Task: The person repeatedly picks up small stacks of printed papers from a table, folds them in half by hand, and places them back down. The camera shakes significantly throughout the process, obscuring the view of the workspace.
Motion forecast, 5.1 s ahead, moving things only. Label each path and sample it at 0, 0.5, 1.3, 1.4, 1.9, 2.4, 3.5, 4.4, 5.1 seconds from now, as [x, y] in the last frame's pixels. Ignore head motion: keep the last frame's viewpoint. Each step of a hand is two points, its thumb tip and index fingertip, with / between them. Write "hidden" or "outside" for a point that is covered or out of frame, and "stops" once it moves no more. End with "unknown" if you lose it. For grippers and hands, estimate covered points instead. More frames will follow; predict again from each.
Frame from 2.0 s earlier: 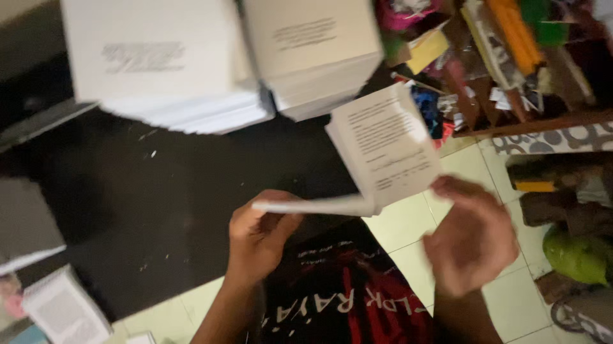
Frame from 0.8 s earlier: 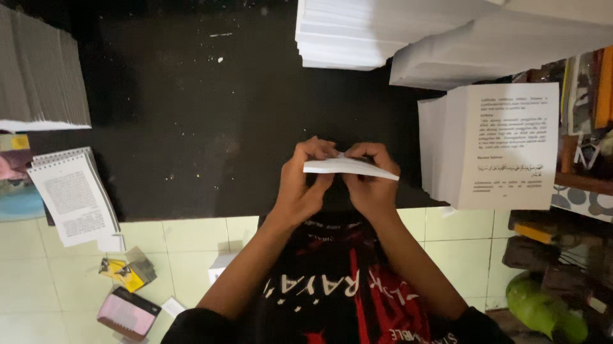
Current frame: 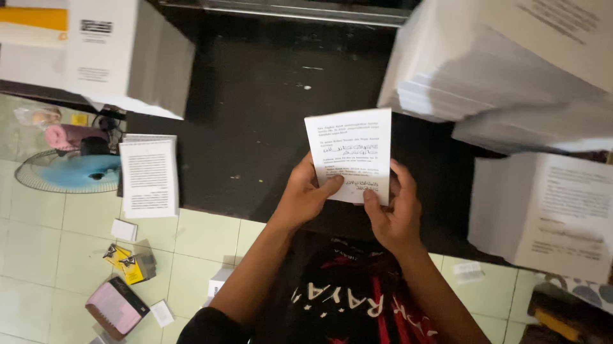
small stack of printed pages: [351, 156] [243, 73] [222, 32] [221, 31] [222, 32] [228, 51] [121, 178] [153, 176] [153, 176]
left hand: [342, 186]/[340, 159] [238, 158]/[218, 140] [235, 157]/[228, 141] [236, 155]/[227, 138] [237, 157]/[228, 143] [241, 169]/[227, 145] [157, 204]/[114, 189] [417, 252]/[434, 215] [553, 223]/[545, 197]
right hand: [370, 202]/[392, 172] [254, 103]/[273, 77] [221, 52]/[243, 36] [221, 52]/[244, 35] [224, 54]/[245, 38] [235, 80]/[258, 59] [259, 195]/[257, 178] outside outside

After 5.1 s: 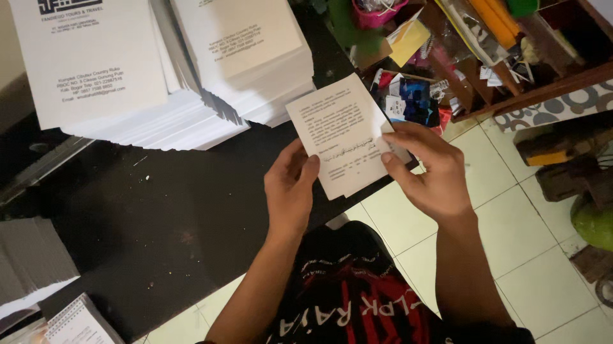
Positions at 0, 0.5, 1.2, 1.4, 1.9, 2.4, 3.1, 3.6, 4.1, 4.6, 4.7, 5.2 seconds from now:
small stack of printed pages: [343, 137] [327, 144] [280, 187] [233, 225] [178, 235] [185, 249] [184, 249] [208, 250] [263, 242] [186, 249] [172, 248] [199, 230]
small stack of printed pages: hidden hidden hidden hidden hidden hidden hidden hidden [337, 212] [356, 131] [366, 133] [366, 133]
left hand: [316, 162]/[310, 142] [320, 167]/[313, 151] [274, 215]/[269, 205] [226, 246]/[224, 238] [192, 248]/[178, 230] [208, 252]/[192, 253] [212, 250]/[204, 238] [231, 252]/[233, 225] [265, 247]/[276, 224] [211, 252]/[201, 250] [197, 251]/[187, 252] [211, 233]/[199, 234]
right hand: [388, 158]/[386, 142] [391, 154]/[393, 134] [384, 199]/[399, 155] [267, 240]/[282, 182] [228, 244]/[223, 205] [217, 244]/[216, 240] [231, 257]/[224, 249] [242, 260]/[234, 250] [326, 221]/[323, 214] [304, 203]/[319, 146] [240, 256]/[238, 196] [221, 227]/[223, 222]

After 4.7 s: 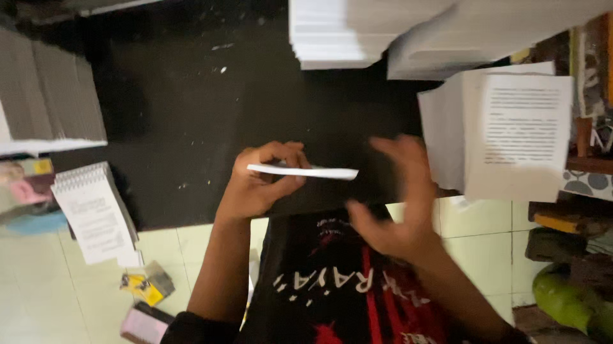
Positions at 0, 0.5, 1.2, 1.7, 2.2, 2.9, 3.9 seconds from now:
small stack of printed pages: [303, 172] [313, 159] [159, 84] [115, 36] [113, 33] [119, 41] [41, 226]
left hand: [306, 182]/[295, 179] [302, 165]/[290, 161] [134, 144]/[129, 139] [160, 162]/[144, 147] [159, 155]/[146, 140] [163, 160]/[144, 147] [87, 240]/[36, 233]
right hand: [354, 209]/[403, 148] [306, 162]/[313, 158] [173, 118]/[188, 85] [120, 60]/[137, 35] [112, 51]/[129, 28] [130, 68]/[147, 43] [205, 189]/[205, 173]

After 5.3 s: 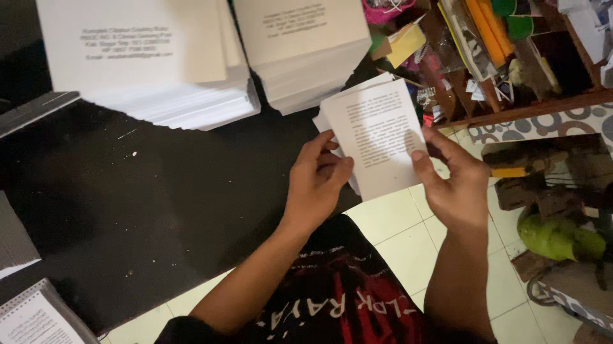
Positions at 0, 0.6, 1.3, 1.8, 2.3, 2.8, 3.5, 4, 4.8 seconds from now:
small stack of printed pages: [375, 139] [364, 156] [329, 169] [327, 168] [250, 219] [261, 227] [164, 220] [176, 235] [235, 235]
left hand: [349, 167]/[333, 142] [353, 162]/[344, 143] [314, 183]/[313, 161] [318, 193]/[317, 172] [248, 232]/[233, 219] [252, 236]/[238, 232] [180, 242]/[173, 227] [178, 247]/[183, 213] [236, 243]/[245, 211]
right hand: [419, 159]/[427, 137] [406, 161]/[413, 137] [402, 165]/[415, 139] [419, 200]/[417, 177] [262, 228]/[270, 190] [257, 228]/[271, 214] [201, 247]/[201, 210] [198, 270]/[191, 247] [240, 263]/[243, 246]

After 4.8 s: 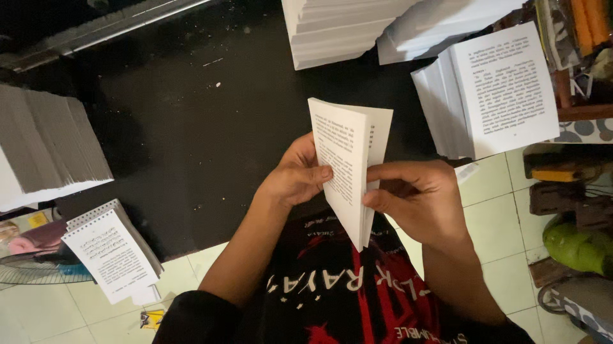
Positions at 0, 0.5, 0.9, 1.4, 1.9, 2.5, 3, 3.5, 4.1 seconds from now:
small stack of printed pages: [342, 170] [380, 171] [338, 157] [300, 145] [288, 132] [90, 103] [54, 70] [54, 72] [60, 77]
small stack of printed pages: hidden [413, 165] [503, 98] [486, 108] stops
left hand: [335, 181]/[344, 150] [364, 185]/[377, 156] [333, 174]/[336, 150] [295, 156]/[282, 151] [280, 155]/[271, 143] [154, 184]/[133, 178] [170, 179]/[152, 169] [160, 178]/[145, 170] [155, 180]/[140, 171]
right hand: [358, 196]/[358, 180] [432, 192]/[448, 142] [587, 108]/outside [316, 153]/[314, 143] [315, 154]/[324, 137] [145, 121]/[152, 91] [111, 87]/[121, 58] [110, 86]/[116, 57] [119, 99]/[131, 67]

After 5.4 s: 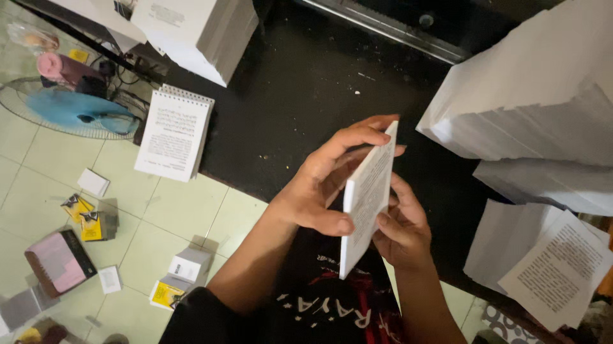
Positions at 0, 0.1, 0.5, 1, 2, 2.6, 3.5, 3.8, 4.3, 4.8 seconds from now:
small stack of printed pages: [370, 196] [373, 203] [365, 183] [310, 169] [164, 139] [151, 137] stops
small stack of printed pages: [556, 270] [556, 270] [556, 270] [556, 270] [556, 270] [556, 270] [504, 284] [491, 279] [387, 228] [362, 221]
left hand: [348, 233]/[386, 145] [367, 244]/[391, 155] [396, 218]/[373, 161] [317, 187]/[250, 138] [187, 159]/[142, 126] [273, 216]/[271, 187] [511, 288]/[505, 255] [489, 281]/[485, 255] [365, 231]/[366, 221] [354, 220]/[351, 212]
right hand: [382, 222]/[385, 177] [383, 225]/[383, 184] [382, 267]/[402, 196] [333, 192]/[342, 169] [213, 218]/[218, 197] [374, 335]/[376, 306] [543, 325]/[580, 316] [533, 328]/[573, 318] [391, 263]/[455, 243] [354, 222]/[369, 214]

